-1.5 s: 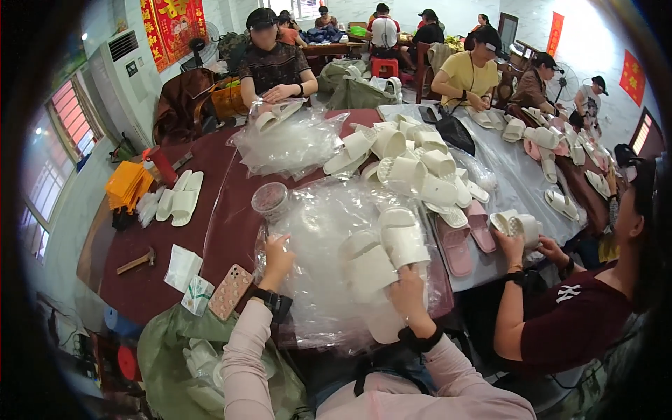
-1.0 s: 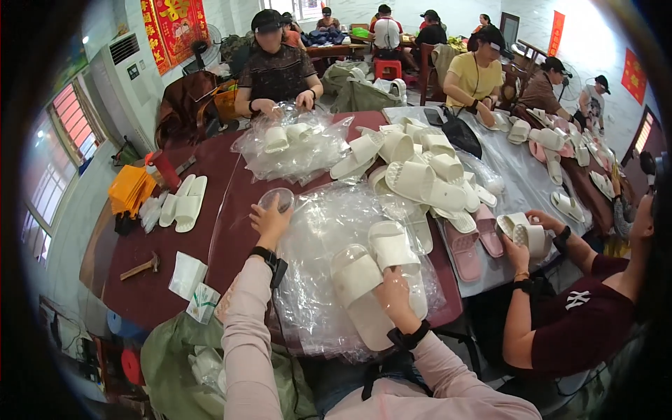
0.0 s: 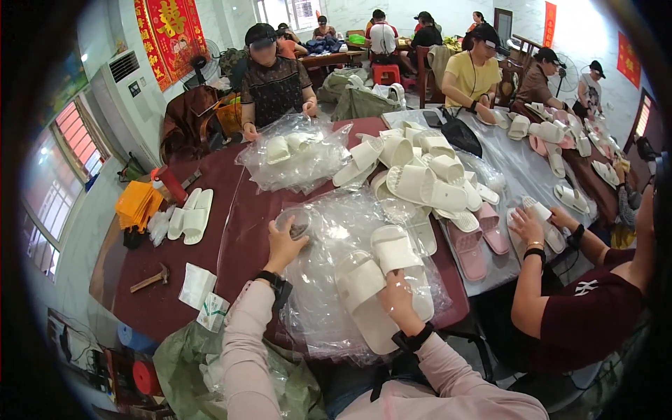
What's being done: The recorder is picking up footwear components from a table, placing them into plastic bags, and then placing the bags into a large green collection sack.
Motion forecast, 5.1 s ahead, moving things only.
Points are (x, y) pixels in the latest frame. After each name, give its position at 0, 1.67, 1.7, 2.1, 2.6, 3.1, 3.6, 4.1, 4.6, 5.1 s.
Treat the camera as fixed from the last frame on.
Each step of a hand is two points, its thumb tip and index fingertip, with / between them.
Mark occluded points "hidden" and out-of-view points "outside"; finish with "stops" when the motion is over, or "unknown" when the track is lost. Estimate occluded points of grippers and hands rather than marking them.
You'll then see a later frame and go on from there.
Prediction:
pair of white slippers: (384, 281) (391, 275) (392, 274) (390, 263) (389, 266) (388, 261) (380, 261) (381, 248) (383, 259) (385, 275)
clear plastic bag: (378, 277) (384, 275) (384, 276) (386, 270) (385, 272) (385, 268) (379, 267) (383, 260) (383, 272) (387, 281)
left hand: (305, 238)/(290, 215) (342, 307)/(333, 289) (343, 308)/(334, 290) (359, 319)/(345, 293) (365, 315)/(347, 294) (363, 313)/(348, 294) (355, 311)/(341, 293) (357, 310)/(353, 295) (367, 316)/(367, 298) (375, 363)/(360, 327)
right hand: (386, 287)/(387, 279) (376, 331)/(366, 307) (376, 331)/(367, 307) (374, 316)/(367, 292) (409, 325)/(415, 292) (413, 319)/(416, 293) (400, 315)/(399, 293) (413, 303)/(410, 289) (405, 322)/(408, 287) (434, 279)/(433, 264)

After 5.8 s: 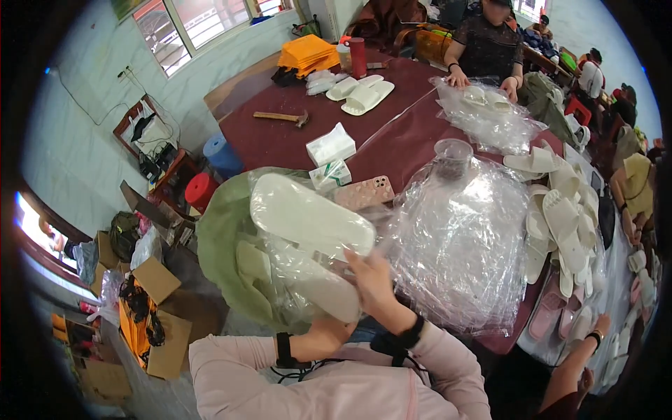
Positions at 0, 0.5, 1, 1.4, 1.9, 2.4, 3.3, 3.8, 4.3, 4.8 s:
pair of white slippers: (310, 239) (295, 241) (300, 245) (290, 232) (295, 241) stops
clear plastic bag: (315, 246) (302, 250) (307, 254) (301, 241) (304, 251) stops
pair of white slippers: (569, 223) (569, 223) (569, 223) (569, 223) (569, 223) (569, 223) (565, 231) (577, 208) (583, 241) (475, 252)
left hand: (349, 325)/(359, 307) (339, 327)/(355, 318) (325, 308)/(329, 298) (305, 281)/(309, 251) (329, 284)/(323, 264) (417, 280)/(425, 258) (437, 293)/(449, 275) (437, 292)/(453, 274) (449, 295)/(462, 276) (441, 296)/(449, 278)
right hand: (351, 253)/(352, 242) (332, 285)/(332, 274) (338, 299)/(341, 295) (345, 296)/(352, 293) (351, 293)/(353, 290) (482, 262)/(489, 249) (544, 255)/(568, 247) (574, 255)/(586, 249) (559, 290)/(565, 280) (474, 303)/(486, 273)

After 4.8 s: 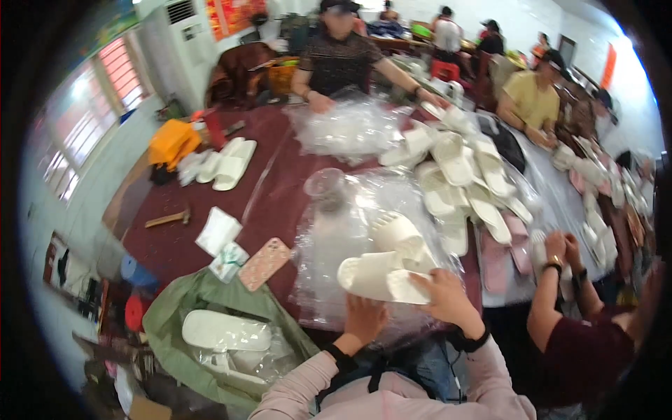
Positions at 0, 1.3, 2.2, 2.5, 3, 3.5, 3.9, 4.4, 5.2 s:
pair of white slippers: (392, 265) (411, 259) (407, 261) (407, 260) (431, 294) (417, 352) (419, 347) (423, 346) (426, 342)
clear plastic bag: (362, 247) (362, 247) (362, 247) (362, 247) (362, 247) (382, 255) stops
left hand: (388, 313)/(386, 294) (394, 326)/(396, 308) (327, 195)/(332, 177) (342, 232)/(342, 221) (365, 317)/(372, 299) (359, 292)/(366, 268) (363, 288)/(374, 271) (381, 276)/(382, 274) (385, 294)/(383, 289)
right hand: (419, 305)/(415, 275) (397, 279)/(400, 266) (390, 282)/(400, 270) (394, 276)/(400, 265) (441, 319)/(434, 296) (436, 375)/(422, 356) (434, 372)/(421, 349) (439, 372)/(427, 347) (438, 367)/(429, 346)

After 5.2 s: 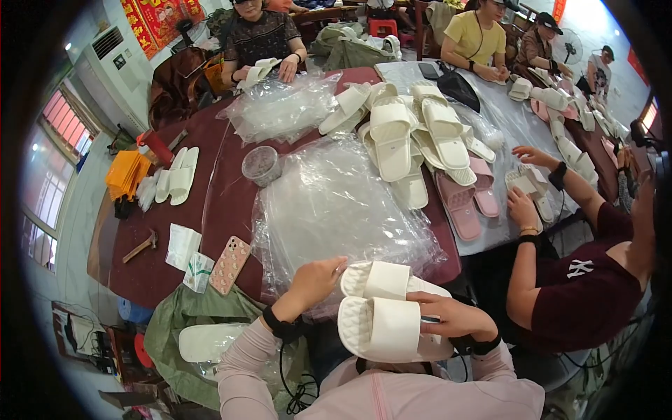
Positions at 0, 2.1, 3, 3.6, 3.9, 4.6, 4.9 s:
pair of white slippers: (392, 312) (376, 237) (359, 234) (341, 239) (339, 232) (334, 230) (333, 227)
clear plastic bag: (341, 226) (373, 239) (360, 240) (347, 245) (347, 241) stops
left hand: (345, 267)/(343, 261) (406, 331)/(416, 301) (342, 273)/(358, 271) (331, 269)/(346, 266) (339, 275)/(350, 272) (346, 279)/(349, 267) (351, 283)/(357, 276)
right hand: (417, 333)/(401, 313) (376, 284)/(374, 261) (349, 264)/(345, 243) (362, 295)/(352, 268) (352, 280)/(345, 254) (382, 279)/(374, 254) (382, 258)/(384, 238)

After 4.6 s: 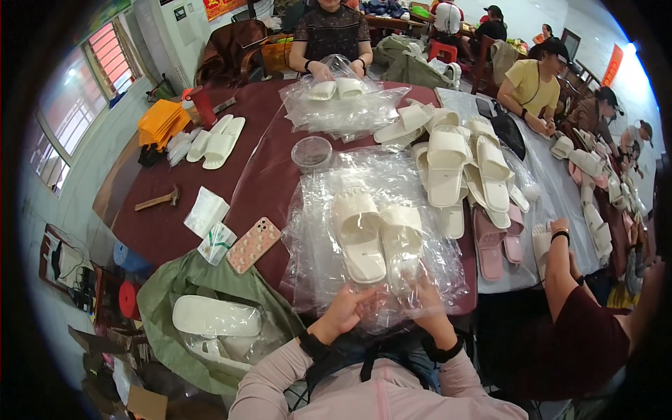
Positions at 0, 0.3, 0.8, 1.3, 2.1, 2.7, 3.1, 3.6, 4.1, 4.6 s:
pair of white slippers: (378, 239) (379, 236) (374, 250) (241, 313) (198, 323) (212, 322) (212, 322) (214, 327) stops
clear plastic bag: (380, 252) (382, 250) (380, 263) (258, 319) (211, 328) (223, 329) stops
left hand: (371, 289)/(376, 277) (375, 294)/(382, 288) (391, 274)/(396, 277) (312, 345)/(316, 325) (249, 338)/(245, 327) (252, 340)/(254, 332) (259, 331)/(268, 332) (268, 338)/(280, 343) (290, 396)/(284, 385) (226, 392)/(218, 385)
right hand: (404, 297)/(405, 271) (409, 277)/(416, 258) (404, 316)/(405, 296) (409, 334)/(417, 329) (396, 300)/(400, 272) (387, 304)/(390, 272) (389, 304)/(392, 271) unknown

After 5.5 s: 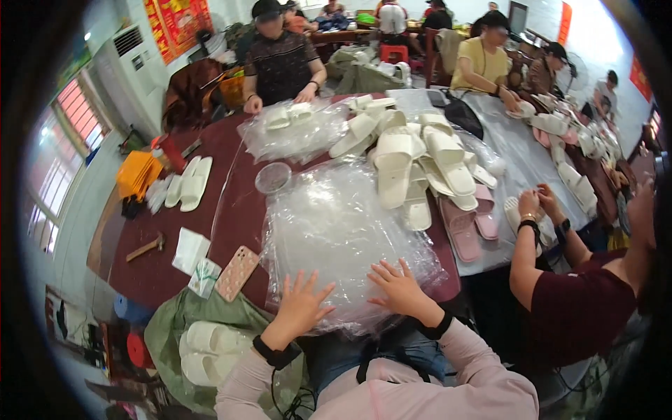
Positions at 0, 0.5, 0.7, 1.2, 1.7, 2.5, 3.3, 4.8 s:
pair of white slippers: (421, 165) (421, 165) (421, 166) (431, 150) (426, 130) (334, 248) (341, 247) (369, 331)
left hand: (333, 309)/(334, 285) (351, 304)/(354, 276) (354, 305)/(355, 276) (360, 304)/(360, 275) (370, 302)/(366, 272) (372, 301)/(369, 275) (356, 327)/(354, 298) (336, 299)/(339, 282)
right hand: (372, 300)/(372, 274) (401, 199)/(415, 190) (394, 194)/(404, 191) (434, 172)/(426, 168) (469, 175)/(454, 162) (358, 270)/(353, 271) (354, 280)/(349, 265) (407, 357)/(385, 333)

